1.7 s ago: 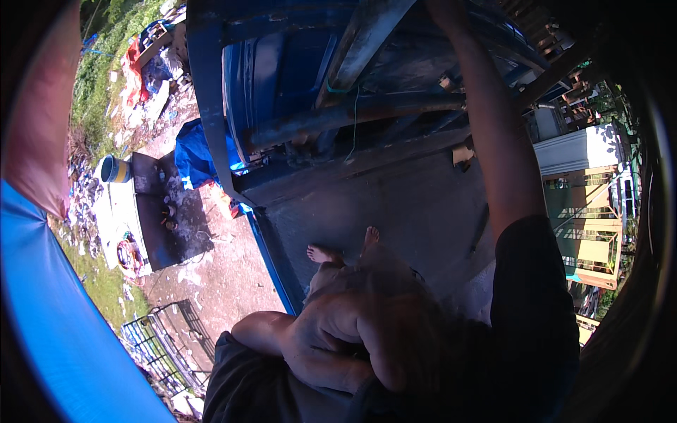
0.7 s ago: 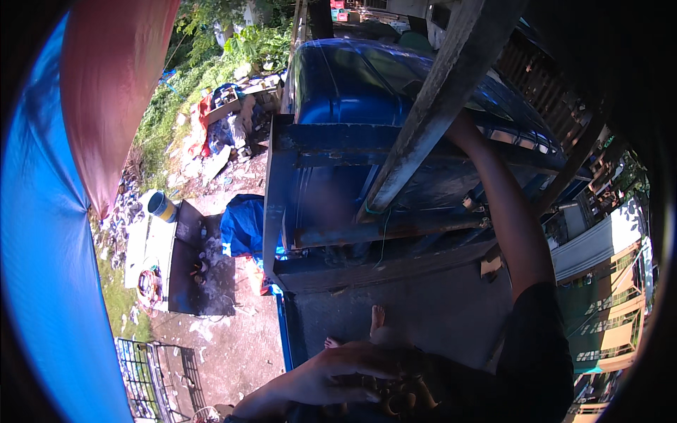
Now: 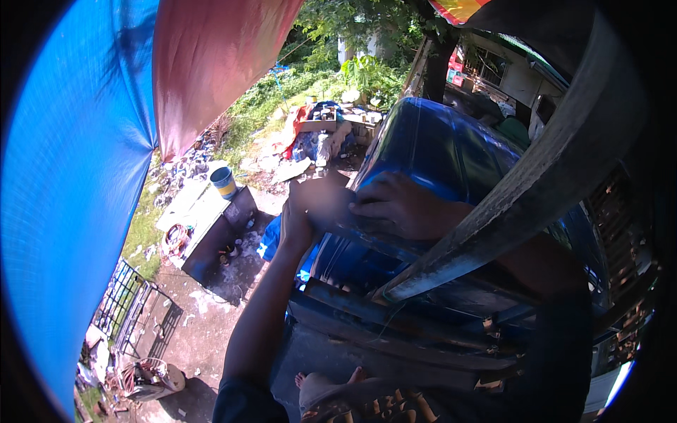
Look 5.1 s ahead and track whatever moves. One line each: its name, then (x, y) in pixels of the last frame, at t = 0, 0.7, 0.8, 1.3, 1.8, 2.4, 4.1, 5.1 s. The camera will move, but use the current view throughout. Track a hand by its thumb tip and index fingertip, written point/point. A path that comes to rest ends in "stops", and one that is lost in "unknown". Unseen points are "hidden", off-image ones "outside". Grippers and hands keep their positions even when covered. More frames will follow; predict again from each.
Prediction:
small dark piece of sandpaper: (358, 199) hidden hidden hidden (340, 197) (341, 205) hidden hidden
left hand: (292, 181)/(323, 181) (289, 181)/(320, 182) (289, 183)/(320, 182) (287, 180)/(317, 179) (289, 180)/(320, 180) (306, 187)/(321, 183) (293, 183)/(323, 185) (342, 178)/(336, 178)
right hand: (373, 231)/(362, 214) (342, 203)/(338, 197) (344, 214)/(335, 208) (352, 215)/(343, 210) (356, 223)/(339, 214) (358, 222)/(341, 212) (356, 220)/(341, 203) (454, 219)/(464, 196)

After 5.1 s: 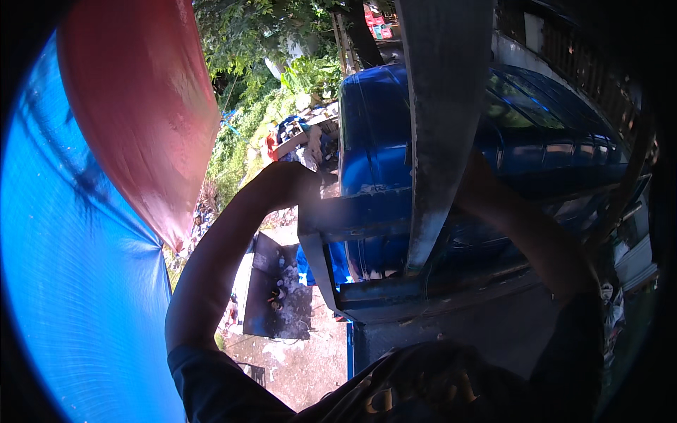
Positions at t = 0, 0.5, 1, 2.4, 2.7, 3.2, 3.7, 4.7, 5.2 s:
small dark piece of sandpaper: hidden hidden (360, 181) hidden hidden (320, 207) (370, 151) (407, 328) hidden
left hand: (314, 192)/(310, 195) (307, 194)/(305, 195) (265, 209)/(288, 190) (287, 214)/(302, 197) (297, 211)/(302, 195) (319, 214)/(306, 193) (301, 210)/(296, 196) (415, 339)/(403, 307) (297, 211)/(293, 179)
right hand: (424, 173)/(422, 147) (442, 190)/(443, 170) (356, 199)/(346, 183) (315, 225)/(317, 220) (312, 226)/(313, 222) (328, 222)/(327, 218) (372, 158)/(372, 148) (426, 313)/(422, 297) (492, 156)/(493, 140)

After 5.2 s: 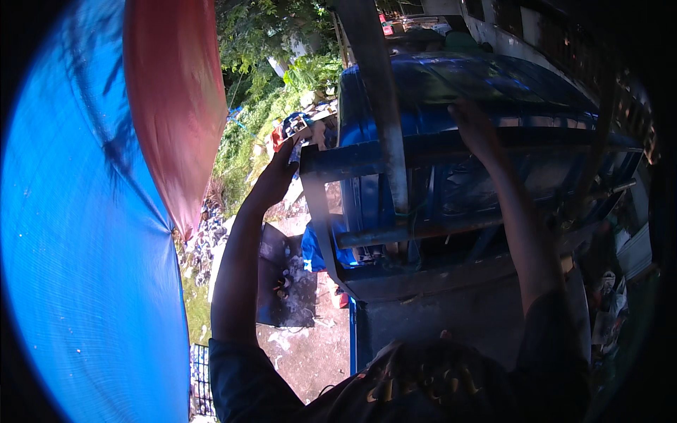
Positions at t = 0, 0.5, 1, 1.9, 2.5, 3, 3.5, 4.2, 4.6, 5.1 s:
small dark piece of sandpaper: hidden hidden hidden (340, 168) (338, 170) (344, 168) (349, 165) (359, 164) (361, 163) hidden
left hand: (297, 164)/(294, 140) (322, 178)/(320, 153) (337, 191)/(328, 159) (356, 191)/(356, 162) (353, 198)/(348, 166) (365, 195)/(365, 165) (355, 193)/(358, 163) (359, 192)/(368, 162) (367, 199)/(368, 166) (371, 201)/(362, 167)
right hand: (453, 112)/(455, 102) (444, 123)/(457, 114) (442, 124)/(455, 114) (446, 127)/(458, 110) stops

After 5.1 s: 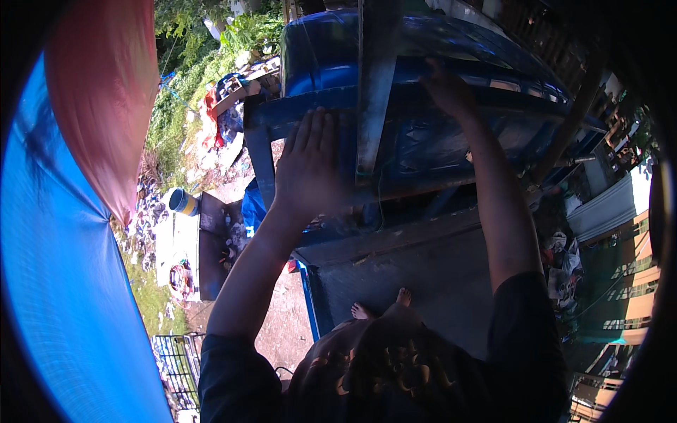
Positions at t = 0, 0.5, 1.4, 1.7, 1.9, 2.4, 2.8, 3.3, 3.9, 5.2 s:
small dark piece of sandpaper: hidden hidden (304, 121) (301, 123) (308, 129) (325, 143) (344, 226) (301, 134) (318, 121) (284, 132)
left hand: (335, 157)/(325, 116) (335, 154)/(322, 113) (318, 157)/(319, 118) (323, 161)/(320, 122) (337, 160)/(334, 124) (342, 186)/(331, 148) (356, 238)/(351, 221) (328, 281)/(314, 275) (376, 346)/(375, 347) (376, 343)/(377, 344)
right hand: (419, 79)/(428, 61) (420, 78)/(430, 58) (422, 80)/(433, 61) (425, 77)/(433, 58) (418, 78)/(426, 59) (445, 82)/(450, 64) (361, 228)/(317, 205) (310, 134)/(300, 120) (312, 123)/(299, 102) (304, 129)/(277, 121)

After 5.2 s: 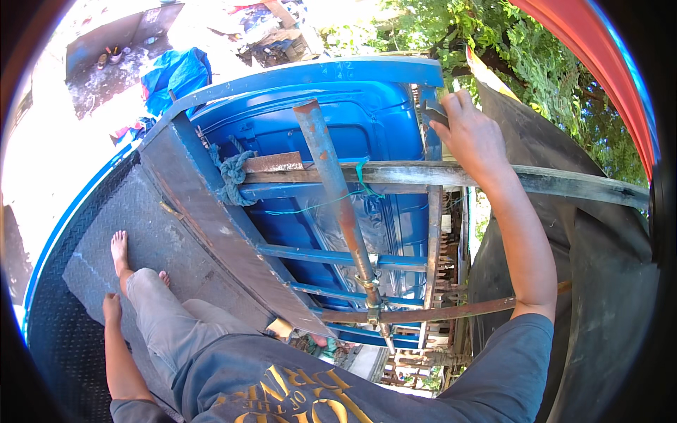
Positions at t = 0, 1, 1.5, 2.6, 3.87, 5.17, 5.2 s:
left hand: (116, 294)/(115, 294) (125, 286)/(124, 286) (122, 278)/(121, 277) (134, 254)/(133, 252) (480, 344)/(424, 343) (486, 387)/(479, 394) (487, 388)/(480, 395)
right hand: (437, 130)/(450, 110) (425, 111)/(418, 103) (443, 113)/(434, 102) (432, 127)/(427, 124) (280, 332)/(282, 327) (238, 337)/(240, 330) (235, 336)/(238, 329)

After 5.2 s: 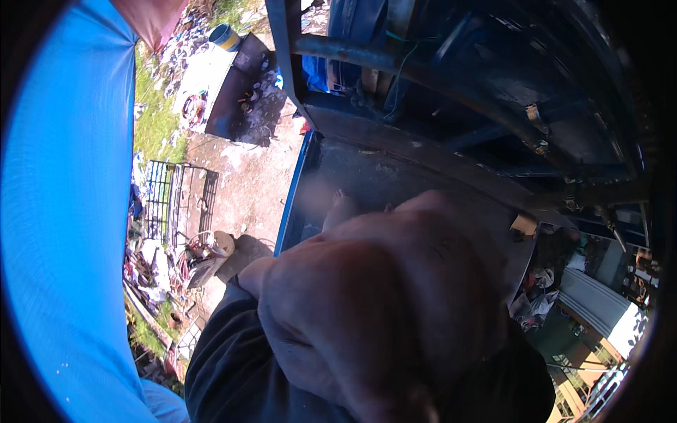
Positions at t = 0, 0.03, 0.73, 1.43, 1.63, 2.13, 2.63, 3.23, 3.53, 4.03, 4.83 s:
small dark piece of sandpaper: hidden hidden hidden (447, 201) (441, 161) (460, 108) hidden hidden hidden hidden hidden
left hand: (398, 420)/(409, 419) outside outside (395, 374)/(442, 354) (424, 230)/(433, 191) (437, 177)/(430, 106) outside outside outside outside outside
right hand: (448, 240)/(452, 232) (446, 240)/(451, 232) (442, 240)/(440, 236) (442, 213)/(451, 197) (434, 172)/(444, 157) (453, 106)/(461, 99) outside outside outside outside (512, 25)/outside

